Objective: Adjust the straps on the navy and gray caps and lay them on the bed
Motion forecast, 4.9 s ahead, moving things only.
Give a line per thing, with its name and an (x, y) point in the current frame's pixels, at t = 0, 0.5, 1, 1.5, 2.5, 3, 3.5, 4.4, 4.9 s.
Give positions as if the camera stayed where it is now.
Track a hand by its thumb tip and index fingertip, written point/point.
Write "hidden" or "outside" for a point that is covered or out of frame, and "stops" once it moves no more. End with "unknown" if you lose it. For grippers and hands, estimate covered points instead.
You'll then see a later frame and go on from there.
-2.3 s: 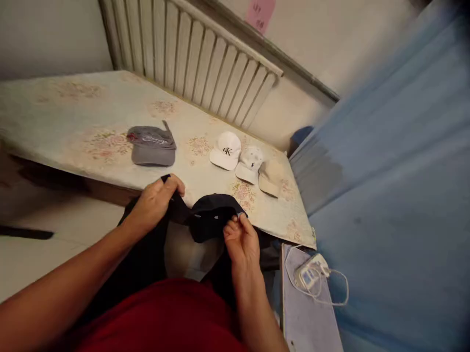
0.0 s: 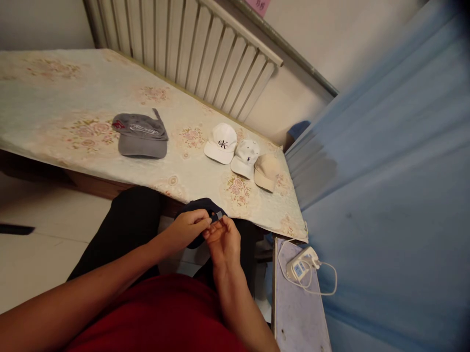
navy baseball cap: (203, 213) (202, 212) (203, 211) (204, 212) (197, 218) (196, 223) (194, 228) stops
left hand: (212, 221)/(205, 231) (212, 220)/(206, 230) (214, 219)/(208, 229) (206, 217)/(208, 223) (209, 215)/(211, 215) (205, 210)/(206, 213) (205, 212)/(206, 216) (201, 211)/(199, 218) (207, 223)/(202, 224)
right hand: (222, 216)/(219, 217) (221, 216)/(219, 221) (221, 216)/(220, 224) (220, 216)/(217, 224) (215, 217)/(207, 222) (218, 220)/(219, 213) (205, 223)/(208, 214) (212, 220)/(211, 217) (212, 221)/(211, 216)

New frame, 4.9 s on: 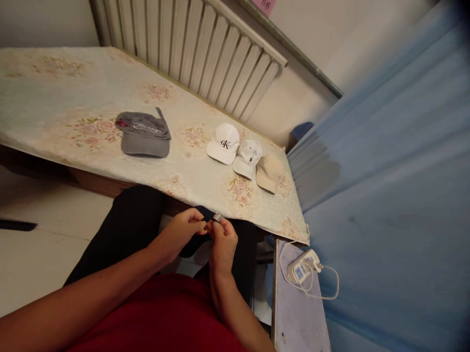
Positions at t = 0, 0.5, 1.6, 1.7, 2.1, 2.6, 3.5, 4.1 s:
navy baseball cap: (197, 233) (190, 222) (190, 220) (189, 220) (187, 220) (192, 220) (194, 229) (195, 221)

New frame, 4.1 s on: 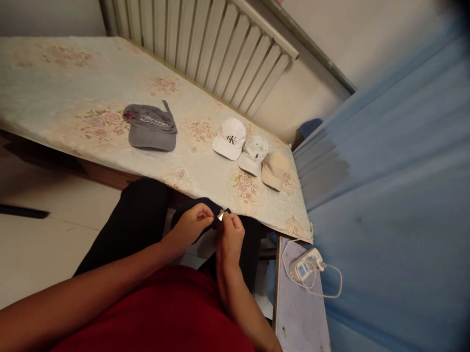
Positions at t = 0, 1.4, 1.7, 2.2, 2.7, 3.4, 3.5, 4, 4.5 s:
navy baseball cap: (202, 215) (206, 157) (218, 149) (220, 151) (218, 144) (214, 142) (213, 142) (210, 140) (210, 140)
left hand: (215, 219)/(212, 219) (194, 124)/(217, 126) (210, 120)/(226, 120) (209, 120)/(227, 128) (233, 170)/(230, 162) (228, 167)/(224, 155) (228, 167)/(226, 157) (225, 165)/(223, 157) (222, 161)/(221, 152)
right hand: (226, 213)/(222, 220) (249, 161)/(250, 164) (246, 157)/(246, 161) (238, 164)/(238, 169) (233, 164)/(232, 169) (232, 162)/(231, 167) (232, 162)/(231, 166) (233, 160)/(232, 166) (240, 157)/(230, 165)

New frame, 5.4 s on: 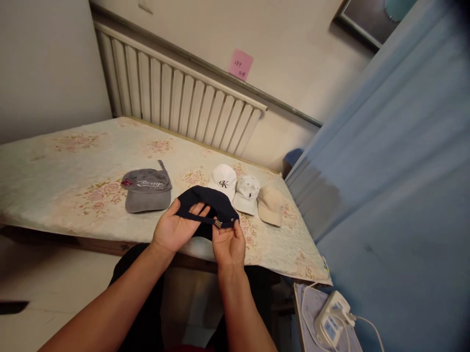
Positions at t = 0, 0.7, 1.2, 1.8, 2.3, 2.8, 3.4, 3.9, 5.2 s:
navy baseball cap: (207, 207) (209, 207) (209, 208) (209, 210) (211, 212) (219, 226) (214, 255) (219, 266) (224, 281)
left hand: (179, 198)/(192, 191) (180, 202)/(196, 193) (181, 203)/(196, 195) (178, 205)/(193, 198) (181, 208)/(193, 198) (216, 251)/(228, 259) (216, 225)/(223, 210) (223, 241)/(217, 241) (224, 262)/(222, 257)
right hand: (235, 219)/(232, 214) (233, 219)/(230, 213) (224, 223)/(230, 210) (225, 222)/(225, 213) (230, 222)/(230, 214) (240, 198)/(240, 199) (225, 233)/(224, 231) (228, 244)/(223, 228) (231, 257)/(233, 257)

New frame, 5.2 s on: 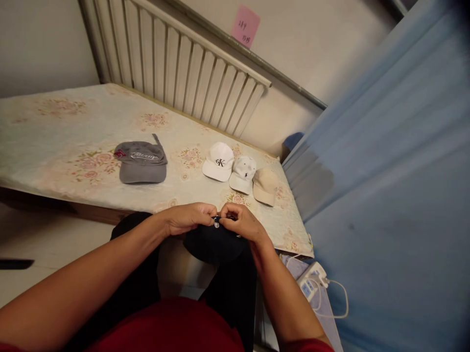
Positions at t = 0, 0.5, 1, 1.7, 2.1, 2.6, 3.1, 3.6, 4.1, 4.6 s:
navy baseball cap: (214, 242) (210, 245) (209, 248) (206, 247) stops
right hand: (222, 222)/(223, 222) (219, 221)/(223, 224) (219, 224)/(222, 227) (218, 225)/(220, 229) (220, 226)/(220, 231) (218, 225)/(222, 229) (215, 226)/(218, 230) (220, 226)/(217, 220) (222, 226)/(214, 226) (221, 224)/(219, 225)

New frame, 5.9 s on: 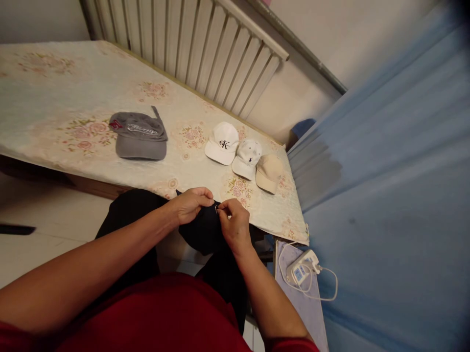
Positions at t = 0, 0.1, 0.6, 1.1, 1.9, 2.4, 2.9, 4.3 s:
left hand: (216, 204)/(211, 198) (215, 204)/(211, 198) (214, 205)/(210, 199) (213, 204)/(210, 199) (211, 202)/(208, 197) (212, 200)/(210, 196) (215, 209)/(213, 205) (215, 214)/(216, 208)
right hand: (222, 210)/(219, 211) (222, 210)/(216, 211) (223, 208)/(216, 211) (221, 208)/(213, 211) (227, 207)/(221, 206) (223, 209)/(222, 199) (219, 209)/(219, 205) (224, 211)/(221, 218)

